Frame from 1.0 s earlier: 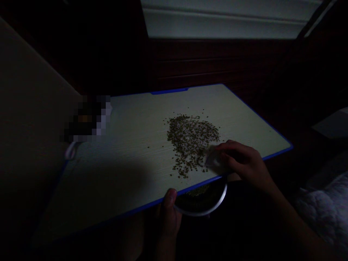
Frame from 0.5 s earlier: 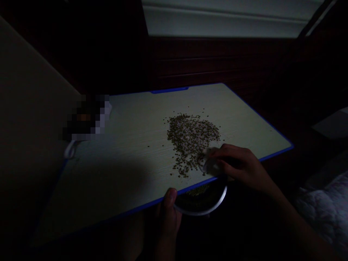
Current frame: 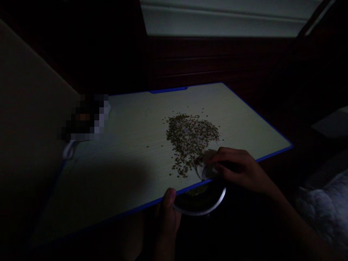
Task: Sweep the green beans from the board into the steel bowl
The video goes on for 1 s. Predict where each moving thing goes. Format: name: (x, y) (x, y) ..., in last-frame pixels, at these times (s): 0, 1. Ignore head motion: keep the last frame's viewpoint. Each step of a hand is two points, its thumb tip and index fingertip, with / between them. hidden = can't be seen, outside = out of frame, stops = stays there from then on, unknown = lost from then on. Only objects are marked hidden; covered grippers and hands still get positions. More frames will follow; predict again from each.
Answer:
clear plastic scraper: (207, 167) (216, 166)
right hand: (216, 168)/(208, 165) (222, 165)/(215, 159)

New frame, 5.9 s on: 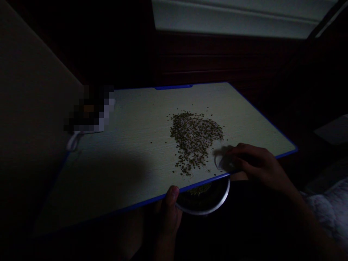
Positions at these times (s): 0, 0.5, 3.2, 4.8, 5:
clear plastic scraper: (224, 161) (218, 164) (218, 155) (216, 153) (215, 159)
right hand: (233, 160)/(227, 156) (227, 164)/(220, 159) (228, 156)/(222, 151) (224, 158)/(216, 152) (223, 159)/(215, 154)

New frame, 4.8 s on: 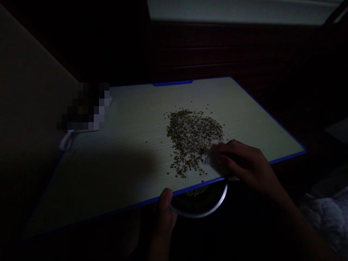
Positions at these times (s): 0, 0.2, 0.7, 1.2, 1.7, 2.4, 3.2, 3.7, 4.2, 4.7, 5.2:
clear plastic scraper: (213, 155) (212, 161) (212, 161) (212, 164) (212, 162) (213, 165) (218, 164) (212, 165) (215, 165) (214, 166) (211, 164)
right hand: (222, 160)/(214, 154) (221, 161)/(212, 155) (223, 162)/(216, 158) (224, 164)/(217, 161) (224, 162)/(216, 157) (223, 167)/(215, 162) (229, 164)/(223, 161) (224, 166)/(216, 163) (229, 166)/(222, 163) (225, 166)/(218, 162) (225, 166)/(214, 162)

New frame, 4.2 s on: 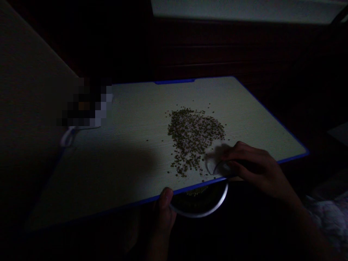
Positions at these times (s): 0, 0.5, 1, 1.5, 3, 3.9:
clear plastic scraper: (216, 165) (215, 166) (212, 164) (213, 165) (209, 170) (207, 166)
left hand: (168, 186)/(165, 175) (167, 186)/(164, 174) (168, 186)/(162, 175) (168, 187)/(165, 174) (169, 185)/(168, 179) (168, 186)/(169, 182)
right hand: (230, 167)/(224, 163) (227, 166)/(219, 162) (226, 167)/(215, 162) (230, 167)/(220, 167) (220, 173)/(215, 168) (220, 170)/(212, 164)

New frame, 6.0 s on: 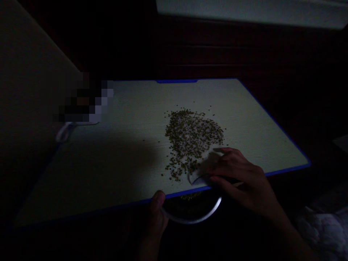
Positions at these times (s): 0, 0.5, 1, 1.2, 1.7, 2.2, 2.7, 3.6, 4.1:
clear plastic scraper: (201, 170) (216, 145) (228, 148) (223, 151) (235, 136) (226, 139) (218, 149) (224, 152) (221, 155)
steel bowl: (192, 204) (194, 202) (193, 198) (191, 193) (191, 190) (191, 191) (194, 192) (195, 192) (195, 195)
left hand: (163, 190)/(159, 193) (163, 188)/(165, 188) (163, 183)/(168, 175) (163, 180)/(170, 171) (164, 182)/(167, 169) (163, 182)/(162, 168) (161, 187)/(157, 175) (157, 186)/(154, 175) (163, 184)/(161, 166)
right hand: (214, 182)/(208, 175) (229, 149)/(222, 142) (247, 148)/(239, 141) (240, 153)/(232, 142) (249, 145)/(243, 139) (240, 146)/(233, 142) (235, 153)/(227, 146) (240, 155)/(233, 151) (239, 159)/(234, 154)

